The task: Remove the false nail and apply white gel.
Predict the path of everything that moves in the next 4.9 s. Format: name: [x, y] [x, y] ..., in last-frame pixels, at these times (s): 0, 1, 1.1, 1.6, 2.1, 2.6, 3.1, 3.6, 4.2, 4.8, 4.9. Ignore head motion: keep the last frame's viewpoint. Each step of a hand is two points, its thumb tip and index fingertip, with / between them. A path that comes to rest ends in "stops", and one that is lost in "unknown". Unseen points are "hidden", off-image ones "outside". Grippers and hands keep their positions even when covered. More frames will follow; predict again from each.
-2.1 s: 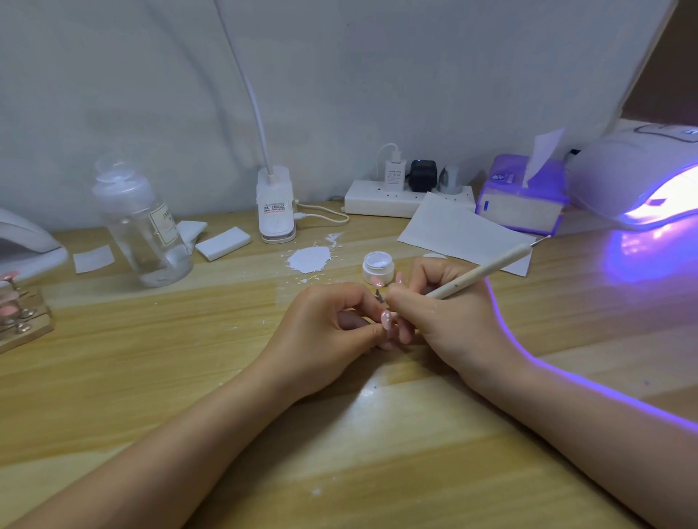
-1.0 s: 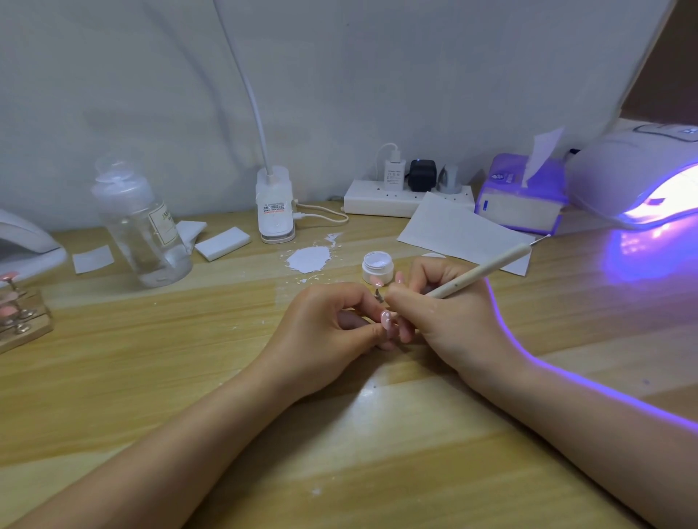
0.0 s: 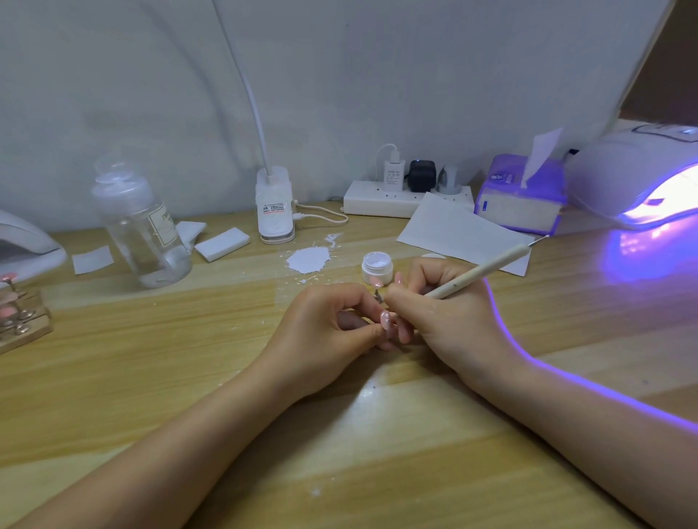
right hand: [382, 291]/[414, 311] [381, 292]/[415, 311] [382, 293]/[418, 313] [382, 290]/[415, 312] [382, 290]/[416, 311] [382, 291]/[416, 313] [390, 272]/[425, 300] [380, 277]/[425, 312] [382, 294]/[419, 315] stops

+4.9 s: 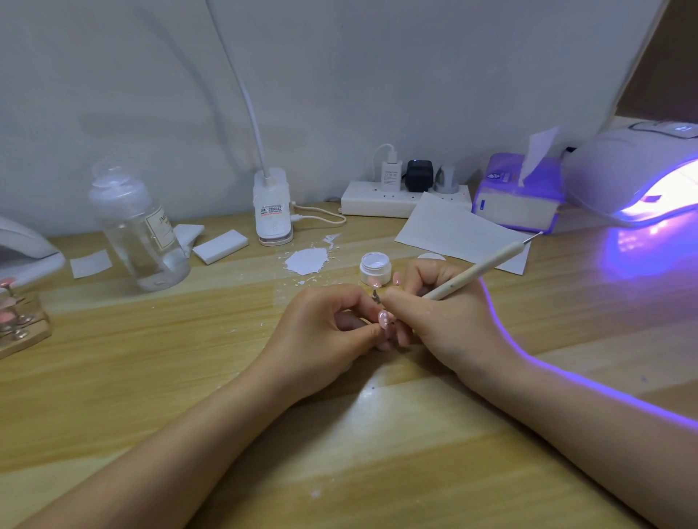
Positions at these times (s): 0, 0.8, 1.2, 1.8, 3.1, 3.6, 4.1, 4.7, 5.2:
white dotting tool: [464, 278] [462, 278] [463, 278] [462, 279] [463, 278] [463, 278] [463, 279] [465, 276] [498, 271]
left hand: [391, 324]/[389, 332] [389, 326]/[389, 334] [391, 325]/[389, 333] [391, 323]/[389, 331] [390, 323]/[392, 332] [390, 322]/[389, 329] [391, 322]/[389, 329] [392, 320]/[390, 325] [401, 314]/[390, 322]
right hand: [378, 298]/[412, 315] [380, 300]/[413, 318] [380, 298]/[414, 316] [379, 298]/[413, 315] [378, 295]/[414, 315] [380, 297]/[412, 315] [381, 299]/[415, 316] [378, 289]/[416, 312] [407, 251]/[436, 284]

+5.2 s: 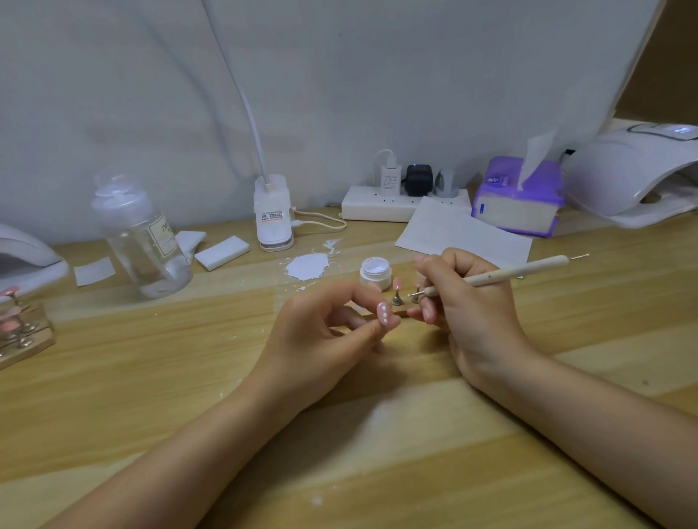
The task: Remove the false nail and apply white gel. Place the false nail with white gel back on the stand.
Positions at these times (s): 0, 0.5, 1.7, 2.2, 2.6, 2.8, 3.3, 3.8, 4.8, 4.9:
white dotting tool: [496, 276] [490, 276] [497, 277] [495, 276] [496, 276] [498, 276] [498, 282] [490, 302] [457, 312] [466, 302]
pink false nail on metal holder: [384, 314] [350, 281] [341, 298] [341, 298] [341, 298] hidden hidden hidden hidden hidden
pink false nail on metal holder: hidden hidden [363, 297] [359, 298] [367, 298] [391, 299] [386, 305] [376, 297] stops
left hand: [401, 319]/[390, 328] [363, 282]/[359, 261] [365, 315]/[361, 277] [366, 306]/[363, 303] [367, 296]/[368, 298] [389, 303]/[392, 303] [401, 318]/[402, 309] [392, 305]/[393, 300] [387, 305]/[391, 300] [394, 308]/[392, 300]
right hand: [406, 256]/[435, 290] [400, 259]/[427, 296] [411, 253]/[438, 286] [410, 250]/[432, 287] [413, 251]/[436, 285] [415, 250]/[437, 283] [414, 233]/[424, 282] [385, 255]/[403, 272] [367, 298]/[385, 260] [388, 271]/[395, 250]

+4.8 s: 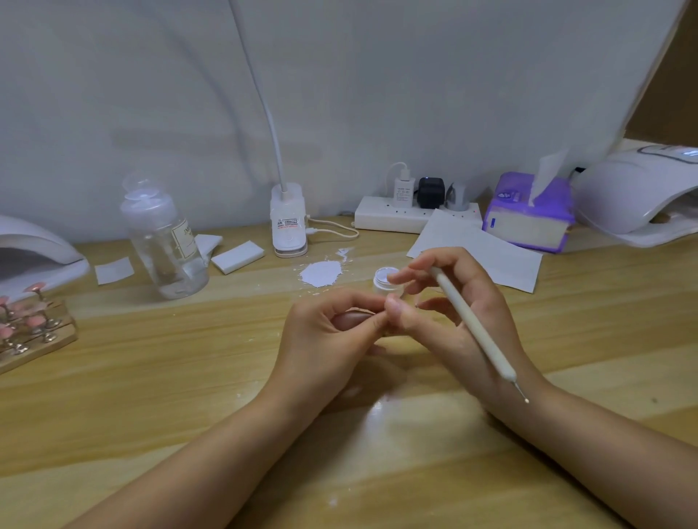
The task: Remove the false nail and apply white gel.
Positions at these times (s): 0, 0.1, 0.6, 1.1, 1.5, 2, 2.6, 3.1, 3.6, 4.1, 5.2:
white dotting tool: [473, 324] [482, 314] [479, 219] [419, 228] [415, 228] [437, 215] [510, 300] [499, 297] [495, 297] stops
pink false nail on metal holder: [390, 305] [393, 302] [400, 314] [403, 322] [405, 325] [402, 325] [405, 329] [407, 334] stops
left hand: [405, 314]/[409, 310] [410, 317]/[409, 310] [404, 324]/[416, 325] [404, 332]/[415, 333] [410, 338]/[418, 333] [407, 334]/[416, 334] [403, 339]/[416, 341] [409, 345]/[421, 344] [412, 346]/[420, 348] [406, 345]/[418, 347] [404, 346]/[417, 347]
right hand: [386, 307]/[404, 271] [407, 282]/[414, 262] [409, 222]/[415, 220] [381, 248]/[395, 254] [379, 252]/[393, 255] [390, 230]/[407, 240] [406, 274]/[442, 302] [407, 293]/[446, 311] [406, 299]/[444, 310] stops

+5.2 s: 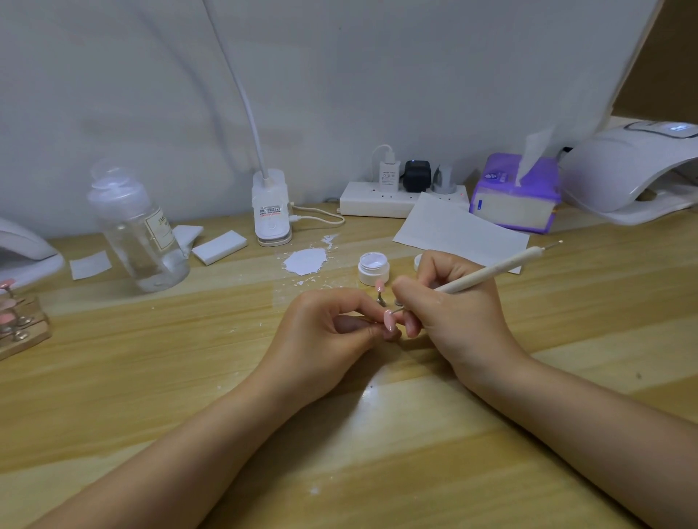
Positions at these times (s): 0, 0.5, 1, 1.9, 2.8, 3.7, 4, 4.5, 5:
right hand: [387, 283]/[424, 294] [387, 283]/[423, 294] [387, 283]/[425, 295] [390, 268]/[428, 288] [388, 286]/[428, 299] stops

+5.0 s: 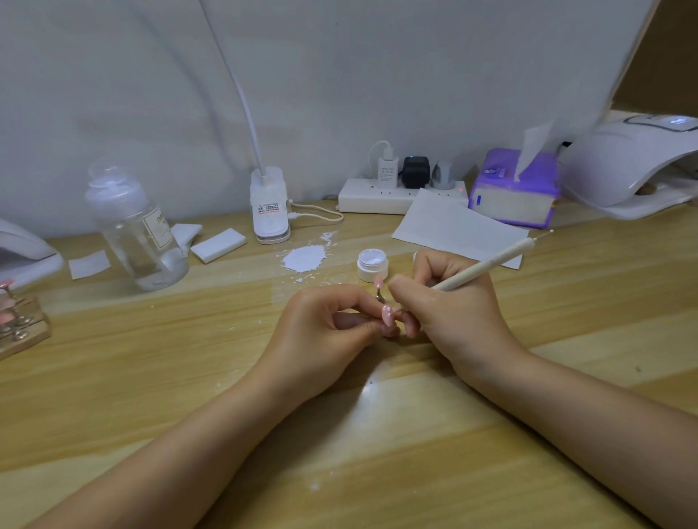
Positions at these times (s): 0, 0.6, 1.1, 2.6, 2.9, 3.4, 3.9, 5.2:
left hand: [386, 326]/[396, 328] [384, 328]/[395, 329] [384, 328]/[397, 327] [386, 328]/[398, 326] [390, 325]/[397, 326] [392, 327]/[399, 326] [388, 328]/[396, 326] [389, 315]/[406, 309]
right hand: [386, 285]/[422, 296] [386, 284]/[424, 296] [387, 283]/[423, 295] [387, 281]/[423, 292] [389, 274]/[426, 286] [387, 285]/[420, 299] [385, 286]/[418, 302] [379, 269]/[410, 280]

